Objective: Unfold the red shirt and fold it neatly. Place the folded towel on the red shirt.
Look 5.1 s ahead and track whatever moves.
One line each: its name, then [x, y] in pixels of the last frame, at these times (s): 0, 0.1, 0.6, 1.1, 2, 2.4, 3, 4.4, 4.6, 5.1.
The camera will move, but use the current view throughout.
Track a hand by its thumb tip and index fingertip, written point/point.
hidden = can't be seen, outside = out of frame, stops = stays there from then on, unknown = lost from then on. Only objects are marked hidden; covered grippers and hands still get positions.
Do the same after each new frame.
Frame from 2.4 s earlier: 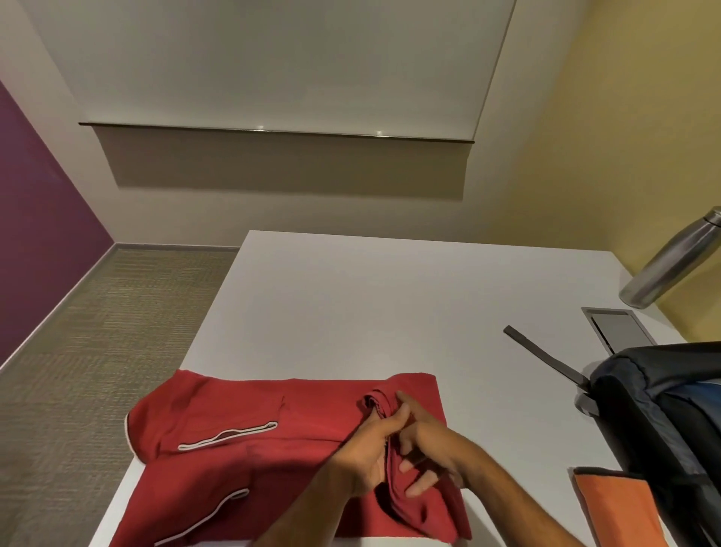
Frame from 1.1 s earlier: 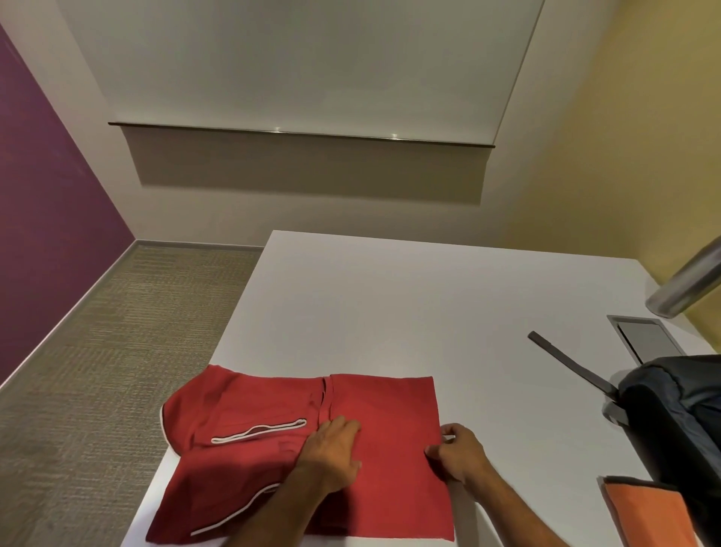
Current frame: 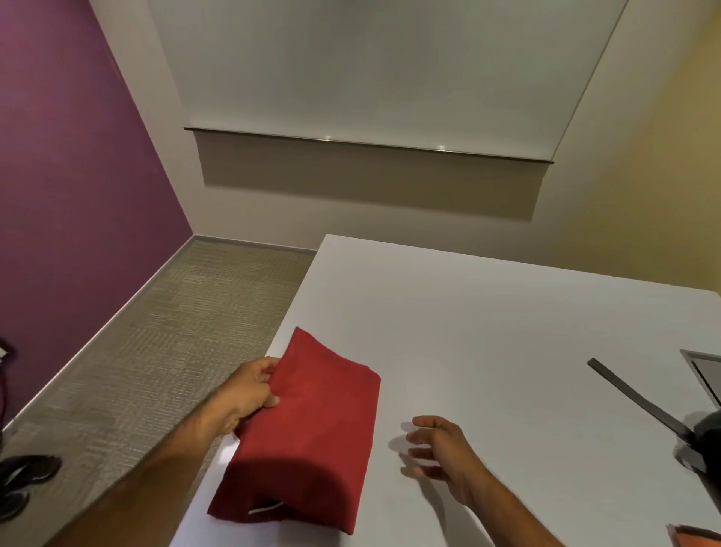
red polo shirt: [310, 434] [307, 440] [306, 443] [305, 446] [417, 370] [418, 455] [412, 451] [379, 425] stops
folded orange towel: [699, 539] [699, 539] [699, 539] [699, 539] [699, 539] [699, 539] [699, 539] outside outside [647, 521]
left hand: [271, 407]/[289, 370] [255, 410]/[266, 376] [321, 416]/[287, 386] [328, 390]/[283, 394] [368, 344]/[399, 355] [376, 470]/[373, 446] [411, 416]/[388, 381] outside outside [619, 508]/[593, 482]
right hand: [411, 442]/[410, 428] [400, 447]/[406, 444] [347, 436]/[361, 439] [335, 443]/[332, 429] [449, 413]/[430, 397] [411, 527]/[414, 516] [461, 477]/[462, 444] outside outside [624, 493]/[614, 500]

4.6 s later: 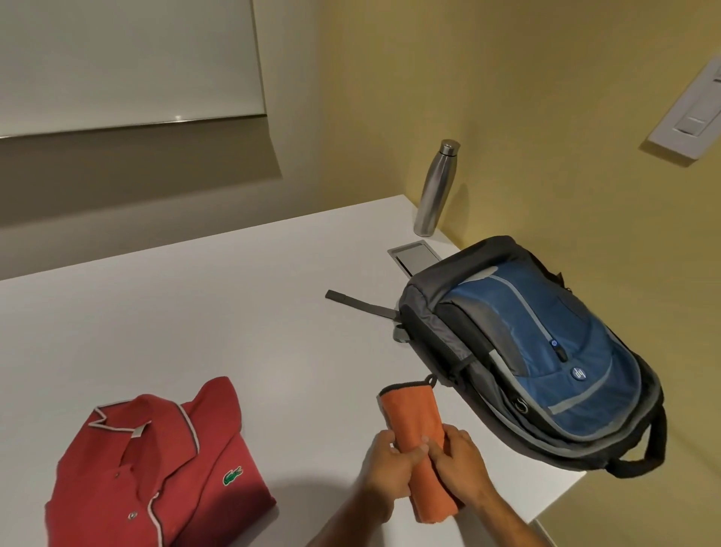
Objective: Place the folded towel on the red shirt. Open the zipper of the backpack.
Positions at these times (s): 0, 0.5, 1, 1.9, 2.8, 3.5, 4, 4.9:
folded orange towel: [419, 449] [329, 435] [185, 458] [160, 486] [164, 419] stops
blue and gray backpack: [532, 352] [532, 352] [532, 352] [532, 352] [532, 352] [524, 347] [525, 348] [490, 364]
left hand: [434, 441]/[409, 440] [329, 427]/[316, 413] [176, 460]/[156, 431] [154, 503]/[147, 478] [295, 425]/[282, 384] [498, 401]/[464, 406] [515, 417]/[504, 430] [406, 395]/[406, 404]
right hand: [424, 438]/[432, 432] [328, 413]/[339, 414] [200, 451]/[206, 433] [164, 505]/[179, 458] [377, 413]/[404, 371] [612, 379]/[647, 386] [619, 410]/[652, 415] [522, 467]/[547, 479]

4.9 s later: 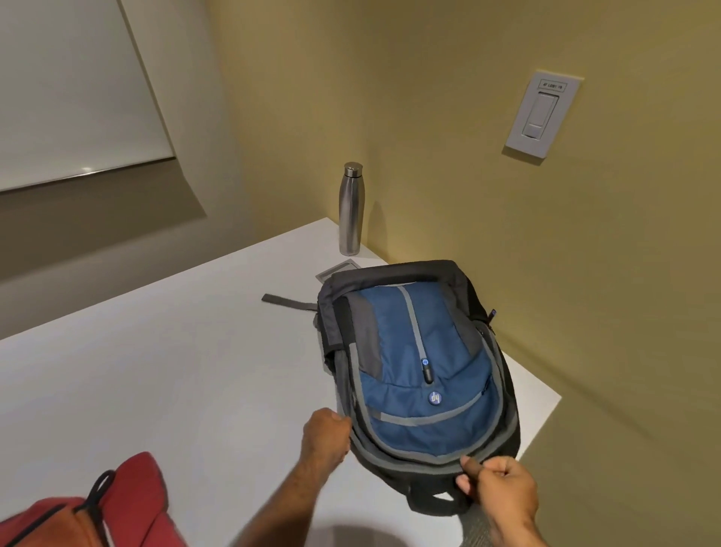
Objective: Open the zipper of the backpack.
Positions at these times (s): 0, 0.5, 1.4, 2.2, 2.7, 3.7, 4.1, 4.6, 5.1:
blue and gray backpack: [417, 372] [380, 392] [382, 378] [383, 374] [387, 372] [384, 385] [384, 389] stops
left hand: [341, 423]/[341, 432] [277, 405]/[279, 414] [472, 353]/[467, 340] [481, 354]/[476, 348] [477, 355]/[479, 345] [462, 436]/[437, 412] [443, 432]/[425, 416] [448, 450]/[425, 442] [449, 452]/[426, 429]
right hand: [457, 468]/[478, 475] [361, 506]/[381, 519] [479, 388]/[484, 374] [482, 385]/[475, 382] [474, 445]/[466, 445] [470, 453]/[462, 451] [479, 450]/[471, 451] stops

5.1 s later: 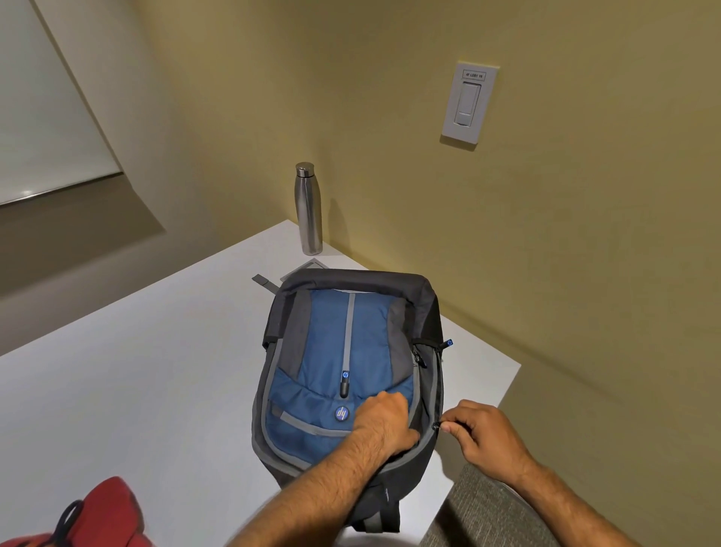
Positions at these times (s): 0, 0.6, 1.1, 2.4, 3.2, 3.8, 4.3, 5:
left hand: [415, 431]/[394, 412] [405, 404]/[399, 407] [403, 404]/[399, 409] [350, 490]/[340, 515] [265, 455]/[263, 474] [247, 447]/[246, 464] [247, 447]/[248, 461] [249, 399]/[249, 407]
right hand: [441, 423]/[438, 426] [428, 441]/[423, 447] [353, 506]/[365, 506] [382, 486]/[374, 470] [397, 439]/[373, 416] [328, 461]/[340, 451] [301, 485]/[299, 465] [298, 416]/[297, 412]

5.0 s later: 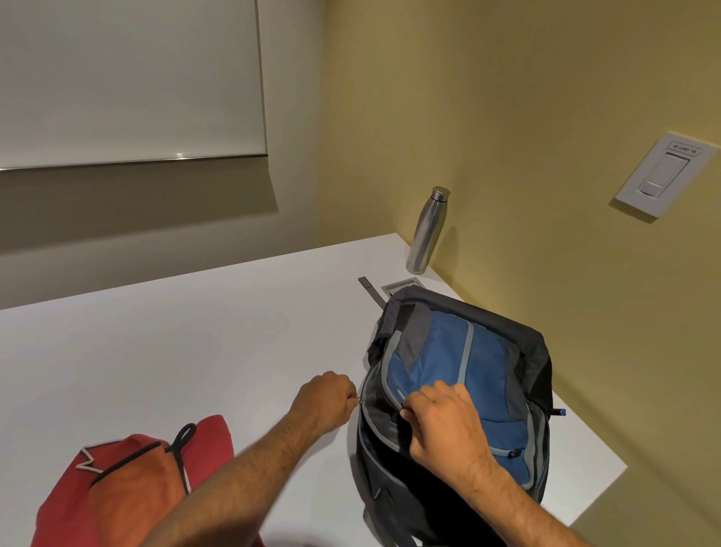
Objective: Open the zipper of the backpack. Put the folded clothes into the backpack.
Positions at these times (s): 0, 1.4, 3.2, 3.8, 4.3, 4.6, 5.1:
red polo shirt: [201, 460] [201, 460] [230, 500] [141, 473] [142, 462] [154, 460] [175, 465]
folded orange towel: [135, 496] [135, 496] [174, 531] [159, 533] [162, 527] [157, 538] [159, 541]
blue and gray backpack: [456, 412] [454, 390] [405, 380] stops
left hand: [354, 393]/[349, 400] [366, 354]/[363, 352] outside/[107, 487] [151, 519]/[121, 478] [152, 523]/[139, 476] [152, 526]/[144, 461] [180, 502]/[177, 430]
right hand: [410, 429]/[415, 426] [422, 409]/[426, 416] [258, 505]/[258, 502] [132, 546]/[203, 440] [140, 543]/[206, 409] outside/[177, 427] [161, 540]/[164, 480]

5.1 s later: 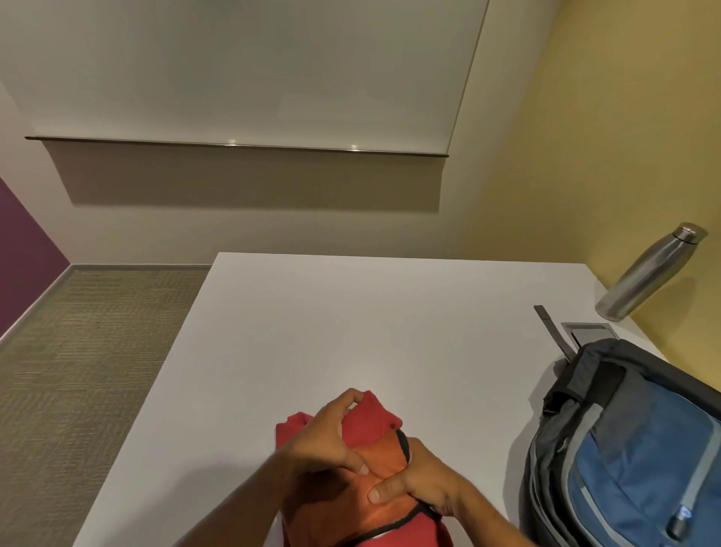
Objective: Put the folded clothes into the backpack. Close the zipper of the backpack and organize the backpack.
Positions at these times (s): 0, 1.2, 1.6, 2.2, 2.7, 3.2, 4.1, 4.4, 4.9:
red polo shirt: [366, 434] hidden hidden outside outside outside outside stops
folded orange towel: [349, 496] hidden hidden outside outside outside outside stops
blue and gray backpack: [636, 457] [690, 524] outside outside outside outside outside outside [707, 530]
left hand: [375, 473]/[375, 405] outside outside outside outside outside outside [589, 404]/[593, 402] [562, 431]/[569, 418]

